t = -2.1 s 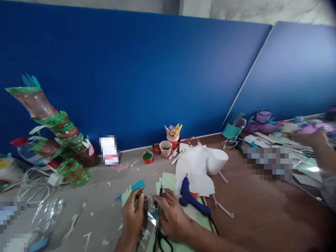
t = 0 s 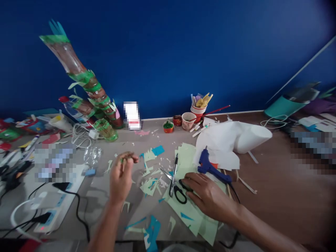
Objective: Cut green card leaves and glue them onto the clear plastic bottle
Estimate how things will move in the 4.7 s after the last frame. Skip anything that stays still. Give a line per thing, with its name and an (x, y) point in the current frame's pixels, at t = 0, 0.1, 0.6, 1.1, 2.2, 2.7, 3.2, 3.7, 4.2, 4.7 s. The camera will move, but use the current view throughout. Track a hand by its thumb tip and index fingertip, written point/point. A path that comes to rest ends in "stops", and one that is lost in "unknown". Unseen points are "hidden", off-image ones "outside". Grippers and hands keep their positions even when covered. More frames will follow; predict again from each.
black pen: (174, 175) (174, 175) (174, 175) (174, 175) (174, 175) (174, 175) (174, 175) (175, 165) (178, 171) (132, 161)
blue hot glue gun: (208, 166) (208, 166) (208, 166) (208, 166) (208, 166) (208, 166) (208, 166) (206, 163) (205, 162) (153, 162)
green and blue card scraps: (151, 178) (151, 178) (150, 192) (150, 199) (151, 194) outside hidden hidden hidden hidden
left hand: (131, 159)/(134, 155) (142, 175)/(142, 165) (137, 185)/(140, 171) (142, 178)/(145, 165) (147, 182)/(154, 170) outside/(146, 225) (155, 206)/(162, 192) (182, 178)/(180, 165) (171, 183)/(173, 169) (132, 171)/(128, 163)
right hand: (189, 189)/(182, 185) (189, 189)/(182, 185) (190, 186)/(183, 183) (191, 185)/(184, 181) (196, 187)/(190, 182) (190, 186)/(183, 183) (206, 179)/(200, 175) (216, 174)/(212, 164) (214, 173)/(210, 161) (159, 173)/(158, 163)

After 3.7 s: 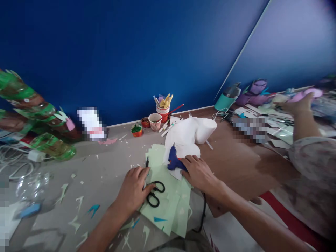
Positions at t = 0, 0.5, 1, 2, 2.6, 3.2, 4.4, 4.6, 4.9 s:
black pen: (146, 170) (150, 175) (93, 180) (101, 173) stops
blue hot glue gun: (174, 161) (172, 160) (120, 174) (109, 174) stops
rolled white paper: (201, 130) (201, 130) (201, 130) (201, 130) (201, 130) (201, 130) (167, 73) (148, 40) (105, 110)
left hand: (153, 182)/(150, 169) (142, 191)/(143, 175) (93, 192)/(88, 184) (102, 183)/(98, 176) (100, 183)/(90, 177) (146, 179)/(145, 168) (147, 179)/(150, 172) (146, 181)/(149, 174) (141, 180)/(144, 175)
right hand: (183, 170)/(180, 161) (180, 169)/(176, 159) (127, 184)/(126, 173) (113, 186)/(114, 176) (157, 190)/(158, 184) (188, 159)/(186, 158) unknown

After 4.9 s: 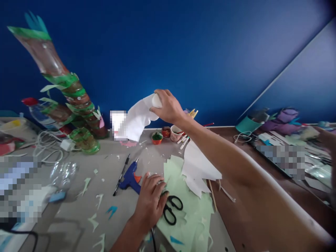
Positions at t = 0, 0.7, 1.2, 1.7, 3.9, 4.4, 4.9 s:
rolled white paper: (141, 115) (137, 126) (135, 128) (143, 127) (151, 130) stops
torn white sheet with QR code: (198, 167) (198, 167) (198, 167) (198, 167) (236, 175) (167, 167) (99, 159)
left hand: (164, 191)/(167, 186) (164, 191)/(168, 187) (165, 193)/(168, 188) (165, 193)/(168, 188) (164, 197)/(169, 191) (162, 208)/(162, 188) (107, 170)/(109, 167)
right hand: (154, 108)/(155, 90) (145, 122)/(145, 111) (140, 120)/(138, 109) (136, 132)/(130, 127) (257, 165)/(247, 156) (199, 179)/(187, 166) (173, 219)/(170, 201)

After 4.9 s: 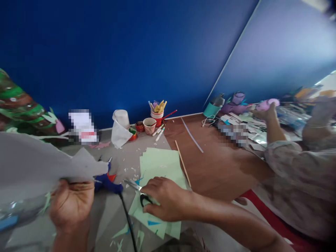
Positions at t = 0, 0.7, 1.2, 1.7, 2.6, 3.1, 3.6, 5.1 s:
blue hot glue gun: (106, 183) (101, 178) (170, 158) (178, 158) (182, 148) stops
torn white sheet with QR code: (42, 167) outside (47, 162) (61, 154) (75, 149) (69, 149) (54, 149) (86, 146)
translucent glue stick: (191, 136) (191, 136) (191, 136) (191, 136) (191, 136) (188, 132) (216, 101) (141, 90)
thin wooden stick: (183, 164) (183, 164) (183, 164) (183, 164) (176, 142) (194, 156) stops
left hand: (62, 178)/(64, 174) (53, 181)/(60, 180) (72, 173)/(70, 164) (78, 171)/(75, 163) (85, 170)/(78, 161) (87, 169)/(82, 162) (90, 169)/(83, 163) (122, 177)/(123, 175)
right hand: (143, 206)/(141, 191) (107, 191)/(105, 177) (176, 172)/(173, 158) (183, 169)/(183, 156) (188, 157)/(186, 148) (190, 136)/(193, 134) (190, 105)/(191, 103) (139, 139)/(138, 133)

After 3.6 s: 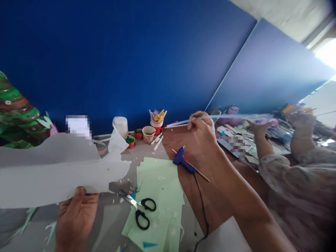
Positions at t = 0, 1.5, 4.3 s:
torn white sheet with QR code: (58, 168) (98, 157) (81, 153)
translucent glue stick: (218, 117) (145, 99) (145, 99)
left hand: (86, 182)/(80, 175) (120, 190)/(120, 188) (97, 184)/(92, 183)
right hand: (192, 118)/(193, 116) (141, 150)/(139, 143) outside

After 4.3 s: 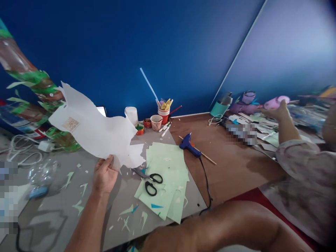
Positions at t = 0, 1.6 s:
torn white sheet with QR code: (100, 130) (80, 125)
left hand: (113, 154)/(109, 153) (108, 155)/(107, 161)
right hand: outside (141, 168)/(137, 168)

